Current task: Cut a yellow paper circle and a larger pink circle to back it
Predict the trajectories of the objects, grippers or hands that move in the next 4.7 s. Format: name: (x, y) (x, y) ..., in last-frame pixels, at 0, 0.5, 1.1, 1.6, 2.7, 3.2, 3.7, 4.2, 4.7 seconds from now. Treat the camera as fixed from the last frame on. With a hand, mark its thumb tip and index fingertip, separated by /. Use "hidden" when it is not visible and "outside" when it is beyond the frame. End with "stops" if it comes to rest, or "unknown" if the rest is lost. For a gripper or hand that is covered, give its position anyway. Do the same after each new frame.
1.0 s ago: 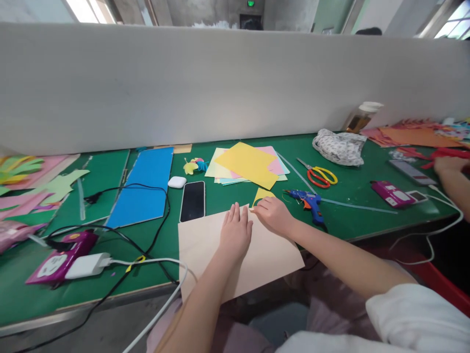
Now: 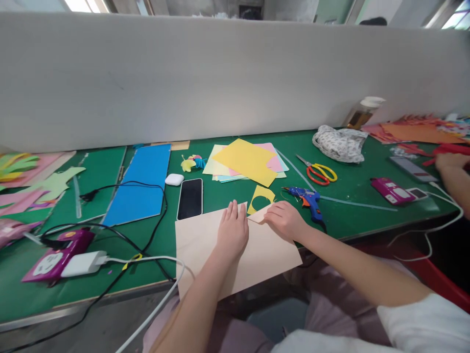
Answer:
large pale pink paper sheet: (236, 249) (237, 249) (234, 252) (245, 241) (238, 205) (239, 208) (238, 206) (241, 206) (237, 200)
left hand: (244, 218)/(243, 205) (245, 218)/(244, 205) (244, 217)/(244, 204) (200, 197)/(201, 200) (218, 195)/(202, 173) (245, 218)/(250, 217) (246, 218)/(251, 207) (241, 220)/(248, 211) (244, 225)/(248, 215)
right hand: (266, 216)/(265, 220) (267, 227)/(267, 233) (272, 249)/(271, 254) (286, 172)/(283, 176) (283, 210)/(281, 210) (271, 214)/(267, 216) (262, 230)/(258, 231) (275, 209)/(273, 204) (243, 216)/(242, 224)

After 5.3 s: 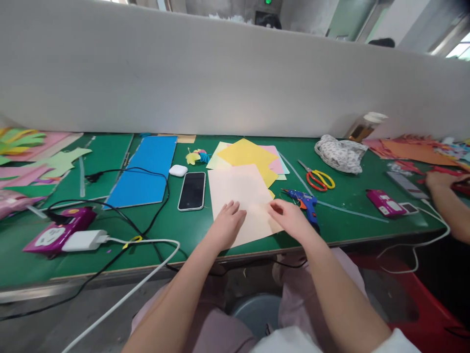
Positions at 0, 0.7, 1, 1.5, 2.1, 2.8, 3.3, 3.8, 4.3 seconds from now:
left hand: (243, 216)/(245, 213) (243, 217)/(246, 212) (242, 217)/(246, 213) (245, 222)/(245, 212) (246, 225)/(245, 212) (247, 226)/(245, 212) (247, 227)/(245, 212) (249, 230)/(245, 212) (250, 231)/(246, 212)
right hand: (267, 208)/(265, 212) (268, 214)/(264, 218) (271, 205)/(274, 216) (272, 210)/(274, 219) (275, 213)/(278, 221) (278, 215)/(278, 222) stops

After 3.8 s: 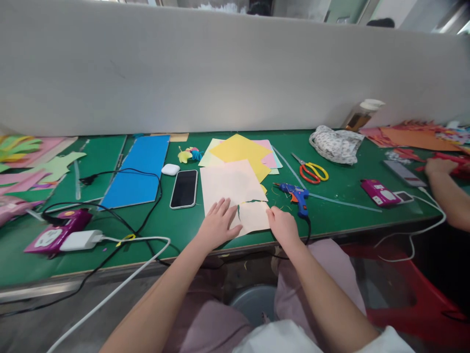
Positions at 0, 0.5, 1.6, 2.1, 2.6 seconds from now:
small pale pink paper piece: (254, 217) (255, 217) (260, 220) (302, 204) (290, 142)
left hand: (239, 225)/(236, 208) (240, 226)/(236, 208) (240, 227)/(236, 208) (228, 248)/(229, 218) (207, 212)/(209, 213)
right hand: (269, 211)/(270, 217) (270, 212)/(272, 219) (275, 229)/(281, 244) (320, 212)/(316, 222) (298, 146)/(296, 149)

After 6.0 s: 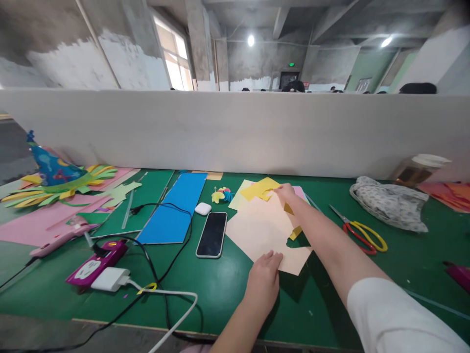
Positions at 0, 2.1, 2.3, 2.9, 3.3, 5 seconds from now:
large pale pink paper sheet: (263, 229) (265, 202) stops
small pale pink paper piece: hidden outside outside outside outside (322, 314)
yellow paper scrap with round hole: (294, 227) outside outside outside outside (298, 257)
left hand: (271, 269)/(282, 254) (330, 286)/(316, 255) (349, 311)/(335, 272) (349, 329)/(345, 306) outside unknown

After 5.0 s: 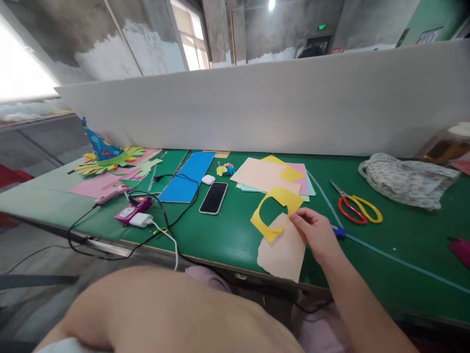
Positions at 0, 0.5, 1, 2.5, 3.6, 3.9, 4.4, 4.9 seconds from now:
small pale pink paper piece: (283, 250) (273, 233) (285, 225) (259, 184) (244, 189) (244, 190) (244, 186) (252, 181)
yellow paper scrap with round hole: (275, 213) (255, 218) (259, 204) (254, 205) stops
scissors with red and yellow handles: (355, 207) (355, 207) (355, 207) (349, 204) (359, 195) (342, 189) (330, 182) (305, 197)
right hand: (289, 215)/(291, 221) (269, 205)/(268, 208) (286, 202)/(285, 202) (335, 195)/(338, 193) (353, 200)/(357, 204) (335, 196)/(339, 196) (313, 193)/(317, 187) (287, 197)/(287, 190)

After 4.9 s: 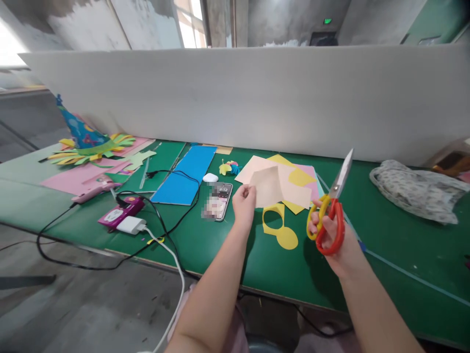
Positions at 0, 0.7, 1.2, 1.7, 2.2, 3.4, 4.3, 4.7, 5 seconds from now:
small pale pink paper piece: (266, 186) (270, 188) (272, 186) (271, 187) (269, 185) (276, 187) stops
scissors with red and yellow handles: (330, 209) (308, 223) (300, 231) (301, 231) (307, 230) (298, 235) (298, 234) (298, 233) (295, 236)
left hand: (255, 187)/(254, 189) (262, 191)/(257, 195) (266, 191)/(260, 194) (273, 195)/(269, 199) (271, 194)/(268, 199) (273, 194)/(273, 201) (273, 195)/(271, 204) (274, 196)/(271, 210) (274, 196)/(271, 205)
right hand: (320, 213)/(314, 203) (302, 225)/(301, 213) (293, 229)/(291, 217) (292, 231)/(292, 218) (295, 231)/(295, 216) (289, 234)/(284, 226) (291, 239)/(283, 223) (293, 234)/(284, 225) (289, 236)/(283, 225)

